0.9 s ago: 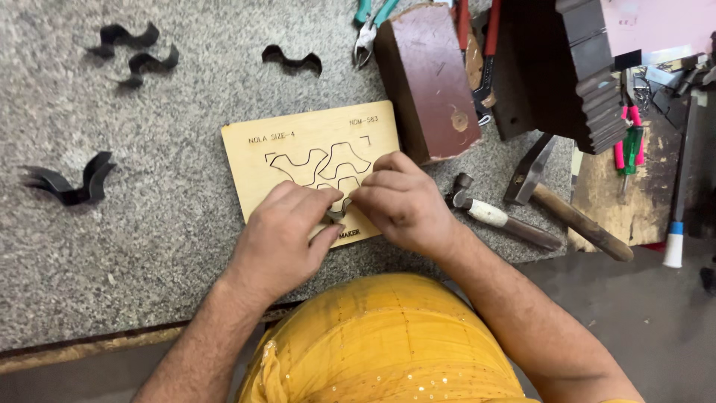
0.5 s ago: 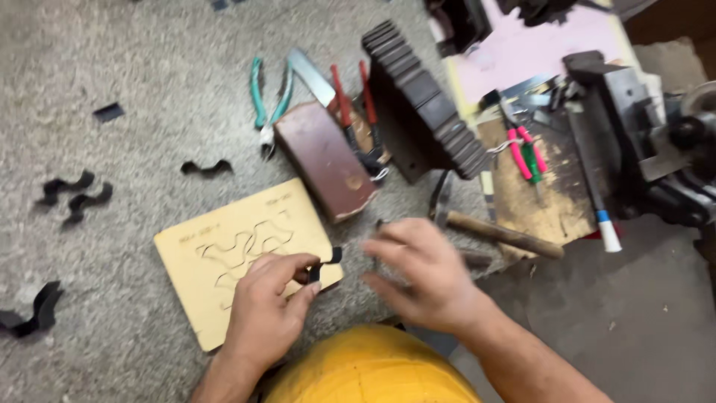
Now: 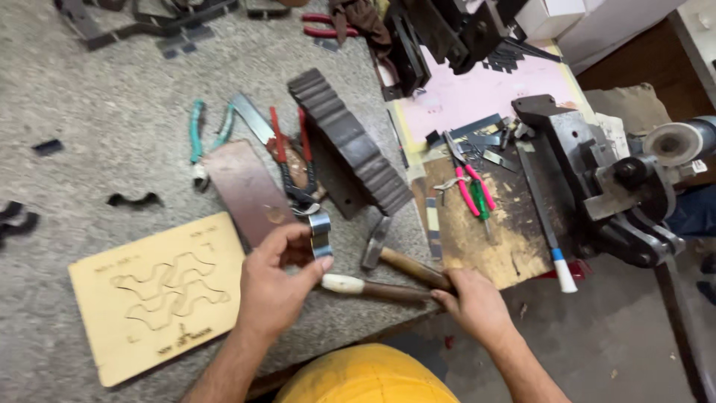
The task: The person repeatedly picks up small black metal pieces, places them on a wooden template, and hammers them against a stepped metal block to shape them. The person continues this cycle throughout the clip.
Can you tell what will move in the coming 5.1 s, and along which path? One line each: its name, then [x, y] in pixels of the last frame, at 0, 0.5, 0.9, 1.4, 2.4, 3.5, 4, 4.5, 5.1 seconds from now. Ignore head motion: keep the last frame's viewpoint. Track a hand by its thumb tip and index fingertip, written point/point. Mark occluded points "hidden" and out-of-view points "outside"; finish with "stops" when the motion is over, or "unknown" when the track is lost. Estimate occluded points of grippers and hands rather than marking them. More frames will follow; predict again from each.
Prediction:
small wavy black metal strip: [320, 236] [374, 191] [386, 187] [388, 187] [392, 187] [391, 184] [392, 184] [356, 231] [227, 311]
large cross-peen hammer with wooden handle: [403, 264] [514, 251] [494, 250] [473, 254] [490, 257] [474, 255] [469, 255] [466, 275] [422, 268]
left hand: [327, 262]/[314, 233] [385, 215]/[370, 193] [396, 206]/[381, 187] [398, 208]/[384, 190] [401, 205]/[386, 187] [397, 208]/[385, 188] [398, 208]/[387, 187] [354, 251]/[348, 230] [217, 325]/[209, 305]
right hand: [436, 295]/[447, 277] [508, 324]/[506, 290] [509, 325]/[511, 275] [502, 326]/[515, 274] [501, 321]/[519, 270] [503, 326]/[517, 275] [499, 327]/[509, 277] [492, 325]/[502, 284] [375, 327]/[372, 300]

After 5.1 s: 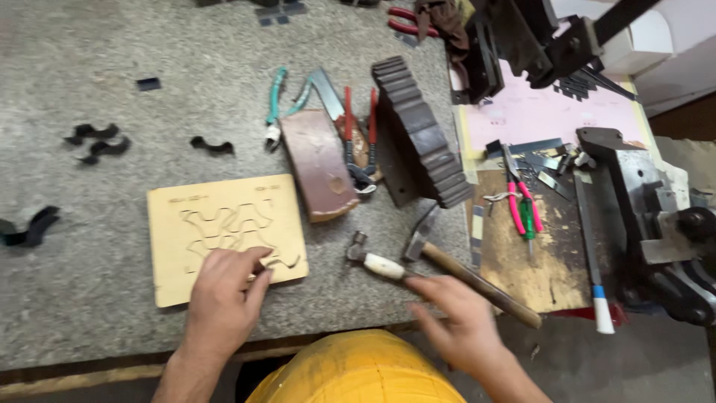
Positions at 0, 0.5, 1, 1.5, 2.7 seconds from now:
small wavy black metal strip: [279, 263] [234, 275] [240, 259] [241, 253] [297, 277]
left hand: [268, 274]/[265, 254] [231, 293]/[224, 253] [232, 275]/[230, 251] [228, 268]/[227, 246] [289, 286]/[290, 261]
right hand: [413, 309]/[414, 282] [250, 282]/[248, 260] [257, 254]/[256, 244] [262, 249]/[260, 240] [316, 317]/[309, 304]

